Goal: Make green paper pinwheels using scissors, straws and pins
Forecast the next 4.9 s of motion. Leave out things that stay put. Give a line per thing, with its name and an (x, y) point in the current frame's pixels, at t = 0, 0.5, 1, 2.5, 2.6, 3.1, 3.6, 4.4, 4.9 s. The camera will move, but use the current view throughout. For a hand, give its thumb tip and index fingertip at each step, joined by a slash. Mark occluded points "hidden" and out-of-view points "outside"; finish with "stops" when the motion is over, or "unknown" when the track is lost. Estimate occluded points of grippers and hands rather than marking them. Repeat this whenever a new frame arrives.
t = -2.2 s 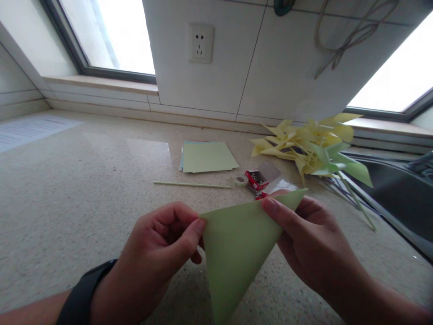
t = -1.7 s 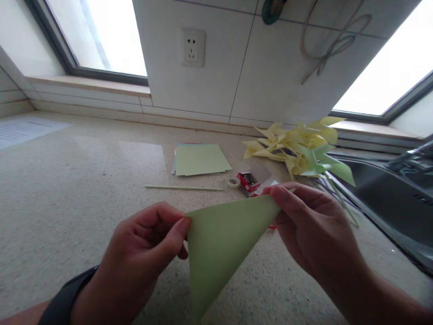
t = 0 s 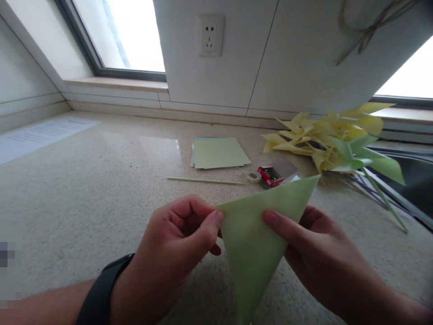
light green folded paper sheet: (256, 235) (262, 234) (274, 231) (262, 231) (261, 228) (246, 203) (234, 185) (223, 174) (222, 175)
left hand: (230, 217)/(221, 230) (229, 210)/(231, 223) (234, 226)/(237, 214) (236, 226)/(231, 245) (235, 223)/(230, 242) (228, 207)/(224, 224) (217, 191)/(216, 201) (206, 182)/(205, 190) (206, 182)/(205, 190)
right hand: (264, 214)/(260, 212) (264, 217)/(258, 213) (270, 208)/(265, 206) (261, 206)/(256, 208) (261, 201)/(258, 207) (253, 206)/(255, 223) (251, 207)/(257, 232) (254, 208)/(260, 222) (256, 208)/(266, 226)

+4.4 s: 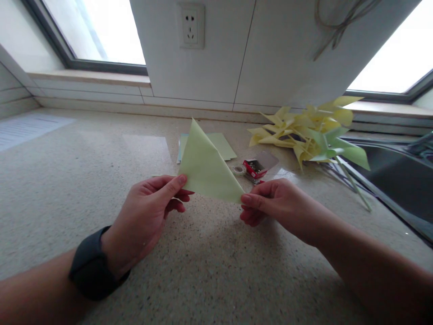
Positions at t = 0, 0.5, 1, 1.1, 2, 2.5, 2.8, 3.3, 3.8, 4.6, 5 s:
light green folded paper sheet: (206, 168) (205, 169) (204, 167) (206, 171) (245, 227) (247, 240) (246, 240) (246, 242) (248, 244) (231, 199) (224, 188)
left hand: (189, 177)/(189, 185) (189, 177)/(188, 185) (188, 176)/(187, 183) (189, 176)/(189, 184) (216, 221)/(211, 239) (218, 228)/(210, 248) (217, 229)/(208, 251) (216, 229)/(207, 251) (218, 231)/(210, 252) (207, 201)/(205, 220) (200, 194)/(200, 206)
right hand: (235, 199)/(243, 212) (238, 199)/(248, 216) (241, 201)/(247, 216) (241, 207)/(251, 223) (252, 184)/(244, 205) (257, 175)/(255, 198) (261, 173)/(253, 186) (267, 170)/(262, 178) (272, 169)/(269, 176) (239, 193)/(248, 217) (234, 206)/(248, 224)

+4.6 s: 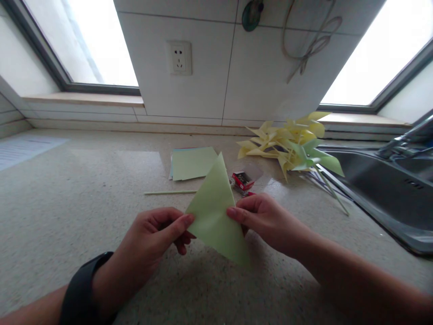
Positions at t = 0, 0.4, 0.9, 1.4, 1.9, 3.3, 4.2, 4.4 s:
light green folded paper sheet: (218, 213) (212, 203) (215, 215) (224, 305) (220, 298) (207, 272) (208, 263) (218, 256)
left hand: (195, 217)/(194, 236) (189, 211)/(189, 222) (194, 213)/(191, 227) (206, 272)/(193, 290) (206, 276)/(191, 292) (197, 246)/(184, 257) (199, 240)/(201, 227) (192, 321)/(207, 284)
right hand: (223, 208)/(234, 229) (222, 219)/(236, 236) (231, 201)/(248, 225) (234, 305)/(227, 286) (211, 323)/(218, 249) outside/(196, 318) outside/(201, 293) outside/(204, 295)

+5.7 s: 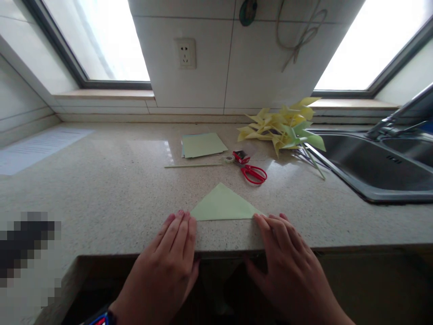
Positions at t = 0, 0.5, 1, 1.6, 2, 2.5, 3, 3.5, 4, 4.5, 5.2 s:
light green folded paper sheet: (222, 205) (225, 204) (220, 202) (221, 203) (221, 203) (222, 203) (222, 209) (231, 229) (236, 238) (225, 262) (225, 270)
left hand: (193, 251)/(195, 222) (201, 251)/(210, 224) (193, 252)/(209, 227) (199, 250)/(208, 223) (193, 250)/(198, 226) (189, 251)/(194, 228) (207, 272)/(214, 268) (198, 240)/(209, 274) (195, 224)/(213, 251) (222, 233)/(221, 222) (233, 224)/(231, 222)
right hand: (251, 252)/(255, 218) (241, 259)/(240, 222) (209, 269)/(208, 224) (244, 243)/(240, 216) (261, 237)/(256, 215) (260, 233)/(263, 215) (225, 255)/(220, 231) (258, 258)/(245, 251) (276, 260)/(265, 251) (260, 283)/(249, 275) (258, 289)/(244, 286)

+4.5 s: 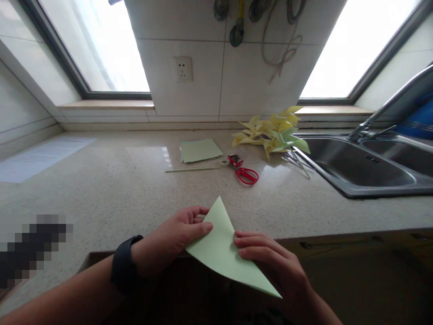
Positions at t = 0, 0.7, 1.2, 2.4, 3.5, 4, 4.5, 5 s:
light green folded paper sheet: (222, 250) (221, 256) (216, 255) (220, 251) (220, 253) (220, 254) (214, 233) (214, 231)
left hand: (219, 225)/(218, 219) (227, 217)/(226, 217) (225, 221)/(224, 228) (226, 230)/(235, 233) (226, 232)/(233, 239) (226, 232)/(231, 244) (216, 215)/(222, 220) (216, 211)/(220, 217)
right hand: (251, 265)/(241, 258) (250, 271)/(238, 268) (245, 264)/(237, 267) (228, 219)/(226, 222) (229, 218)/(227, 226) (229, 216)/(228, 225) (227, 225)/(226, 234) (233, 233)/(231, 234)

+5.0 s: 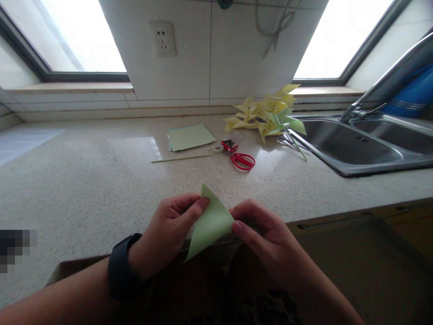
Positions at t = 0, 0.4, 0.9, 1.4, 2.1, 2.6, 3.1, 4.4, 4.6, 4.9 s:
light green folded paper sheet: (210, 223) (210, 222) (210, 218) (208, 218) (208, 215) (206, 213) (207, 206) (220, 221) stops
left hand: (211, 201)/(217, 207) (209, 201)/(215, 205) (208, 198)/(214, 201) (206, 200)/(212, 200) (204, 199)/(210, 196) (202, 193)/(208, 192) (201, 189)/(204, 188) (204, 195)/(212, 193) (204, 195)/(212, 193) (201, 193)/(208, 192)
right hand: (232, 224)/(230, 224) (231, 219)/(231, 225) (229, 211)/(240, 213) (227, 217)/(229, 219) (229, 211)/(235, 210) (228, 207)/(224, 202) (224, 206)/(219, 211) (234, 212)/(234, 222) stops

